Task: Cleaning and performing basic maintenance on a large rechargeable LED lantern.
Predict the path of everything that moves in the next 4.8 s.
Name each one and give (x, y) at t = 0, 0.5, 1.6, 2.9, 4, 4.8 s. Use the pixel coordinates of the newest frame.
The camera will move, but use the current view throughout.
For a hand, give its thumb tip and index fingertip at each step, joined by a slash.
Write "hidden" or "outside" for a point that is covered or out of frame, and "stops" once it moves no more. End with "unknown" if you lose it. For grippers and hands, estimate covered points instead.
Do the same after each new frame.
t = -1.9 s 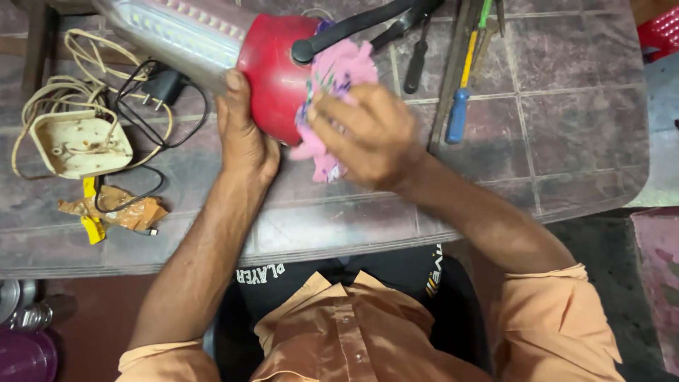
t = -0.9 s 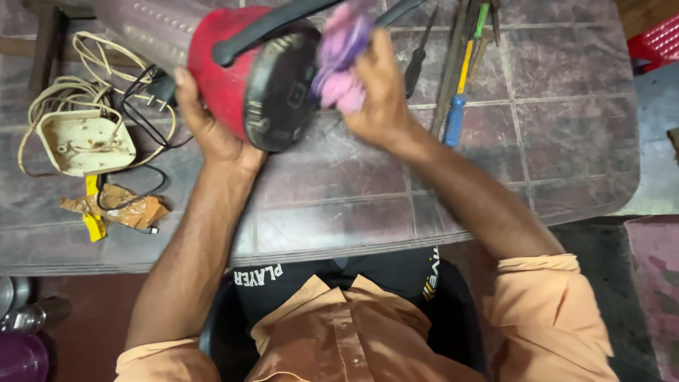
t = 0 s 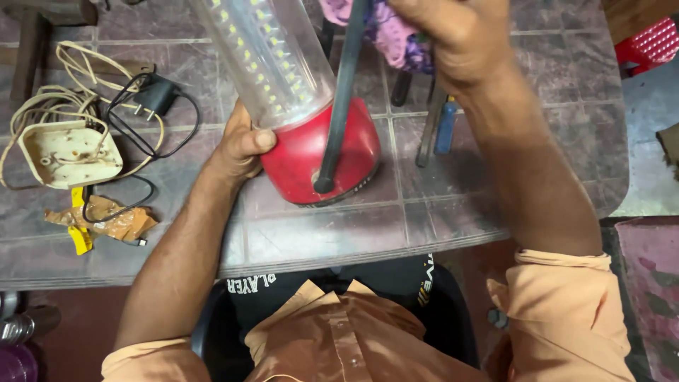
red LED lantern: (292, 101) (297, 93) (327, 88) (308, 78) (317, 85) (320, 98)
pink patterned cloth: (387, 30) (351, 49) (362, 127) (295, 99) (412, 73) (363, 101)
left hand: (269, 137)/(306, 77) (264, 127)/(285, 56) (258, 75)/(298, 70) (260, 127)/(303, 79) (260, 138)/(284, 53) (268, 149)/(289, 60)
right hand: outside (326, 17)/(330, 11) (345, 193)/(362, 131) (315, 192)/(285, 123) (397, 74)/(410, 22) (340, 132)/(369, 98)

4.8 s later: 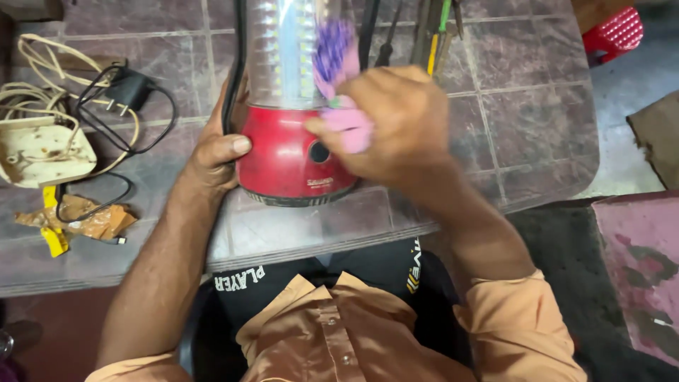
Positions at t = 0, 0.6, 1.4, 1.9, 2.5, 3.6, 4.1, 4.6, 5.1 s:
red LED lantern: (295, 90) (293, 89) (286, 54) (277, 55) (291, 74) (314, 99) (281, 112) (281, 97) (285, 93)
pink patterned cloth: (339, 90) (361, 70) (279, 131) (323, 146) outside (419, 37) (372, 88) (369, 110) (387, 48)
left hand: (245, 144)/(260, 53) (239, 135)/(261, 49) (237, 113)/(251, 47) (237, 111)/(249, 45) (232, 133)/(261, 50) (256, 116)/(267, 75) outside outside outside
right hand: (318, 123)/(345, 86) (375, 47)/(346, 47) (282, 199)/(275, 142) (340, 195)/(345, 142) outside outside (382, 11)/outside (387, 52)/(399, 32) (391, 12)/outside

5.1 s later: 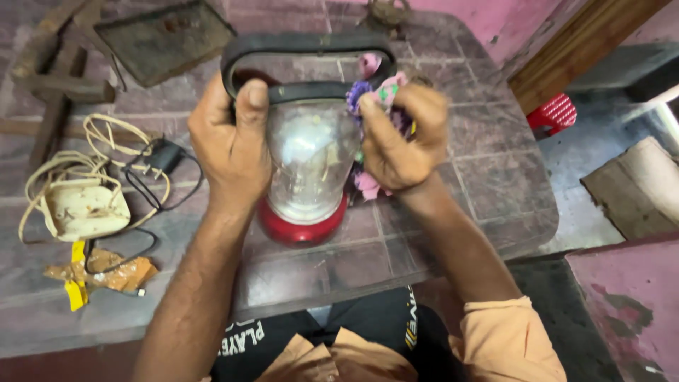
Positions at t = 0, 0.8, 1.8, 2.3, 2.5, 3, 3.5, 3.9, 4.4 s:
pink patterned cloth: (373, 133) (379, 178) (385, 162) (383, 192) (375, 182) (376, 184) (370, 170) (376, 182) (373, 194)
right hand: (374, 112)/(370, 100) (382, 114)/(391, 104) (410, 116)/(420, 105) (365, 125)/(366, 104) (365, 124)/(364, 103) (384, 120)/(386, 115) (387, 101)/(385, 73) (395, 138)/(397, 134) (379, 126)/(370, 111)

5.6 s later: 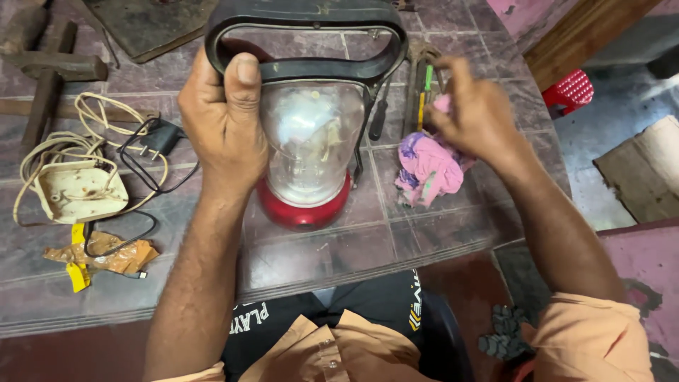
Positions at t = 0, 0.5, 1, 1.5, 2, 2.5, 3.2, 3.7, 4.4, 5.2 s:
red LED lantern: (310, 136) (308, 138) (309, 139) (308, 137) (288, 146) (277, 166) (285, 155) (296, 152) (296, 153) (303, 145)
pink patterned cloth: (430, 161) (391, 133) (370, 149) (390, 154) (341, 182) (309, 205) (328, 183) (345, 189) (333, 200) (303, 221)
left hand: (247, 63)/(259, 48) (248, 65)/(261, 59) (250, 68)/(263, 51) (248, 68)/(263, 67) (241, 96)/(261, 60) (251, 94)/(252, 54) (255, 84)/(258, 49) (263, 91)/(271, 59) (271, 106)/(276, 67) (250, 110)/(254, 71)
right hand: (424, 108)/(438, 72) (408, 110)/(422, 86) (365, 143)/(367, 134) (415, 139)/(425, 135) (328, 39)/(300, 28) (262, 99)/(229, 87) (270, 50)/(251, 34) (337, 95)/(316, 75) (287, 79)/(290, 71) (317, 192)/(308, 186)

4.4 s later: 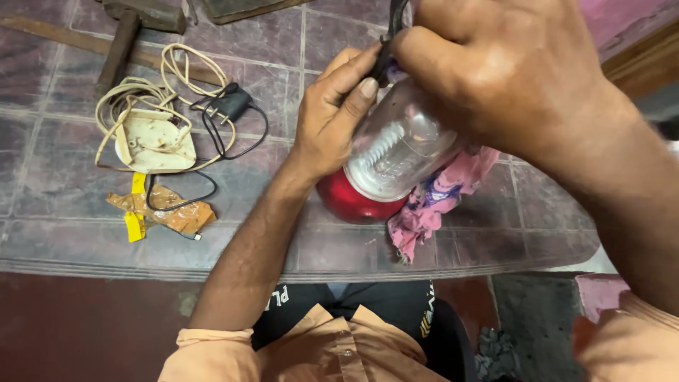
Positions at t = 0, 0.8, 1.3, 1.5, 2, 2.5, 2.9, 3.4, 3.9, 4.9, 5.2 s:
red LED lantern: (393, 140) (409, 134) (425, 134) (425, 134) (406, 139) (391, 133) (392, 129) (389, 126) (383, 137) stops
pink patterned cloth: (437, 196) (428, 213) (352, 200) (339, 194) (345, 224) (340, 232) (337, 234) (324, 232) (329, 250) (357, 238) (402, 239)
left hand: (376, 87)/(387, 48) (358, 88)/(368, 48) (332, 139)/(328, 127) (345, 80)/(323, 79) (364, 62)/(378, 34) (347, 86)/(352, 60) (341, 108)/(341, 89) (297, 167)/(296, 156) (290, 246)/(287, 200) (337, 255)/(340, 229) (380, 292)/(390, 250)
right hand: (422, 65)/(433, 57) (444, 186)/(450, 179) (403, 221)/(410, 180) (514, 112)/(616, 69) (525, 16)/(504, 14) (517, 9)/outside (530, 13)/outside (526, 7)/(503, 12) (385, 264)/(399, 238) (379, 241)/(381, 232) (389, 272)/(405, 222)

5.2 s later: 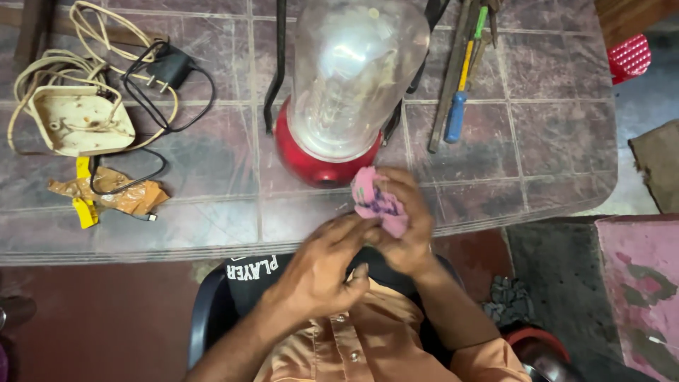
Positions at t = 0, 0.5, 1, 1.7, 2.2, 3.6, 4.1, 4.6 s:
red LED lantern: (348, 85) (348, 85) (348, 85) (331, 81) (344, 45) (311, 44) (326, 44) (329, 49)
pink patterned cloth: (377, 202) (383, 101) (378, 178) (387, 148) (442, 75) (349, 46) (523, 82) (554, 116)
left hand: (356, 258)/(363, 214) (325, 152)/(340, 22) (351, 179)/(255, 74) (359, 161)/(256, 50) (372, 28)/outside outside outside outside/(295, 8)
right hand: (363, 238)/(380, 183) (347, 154)/(351, 126) (390, 200)/(378, 191) (385, 154)/(389, 123) (431, 95)/(472, 47) (358, 114)/(342, 86) (571, 79)/(573, 69) (477, 61)/(479, 60)

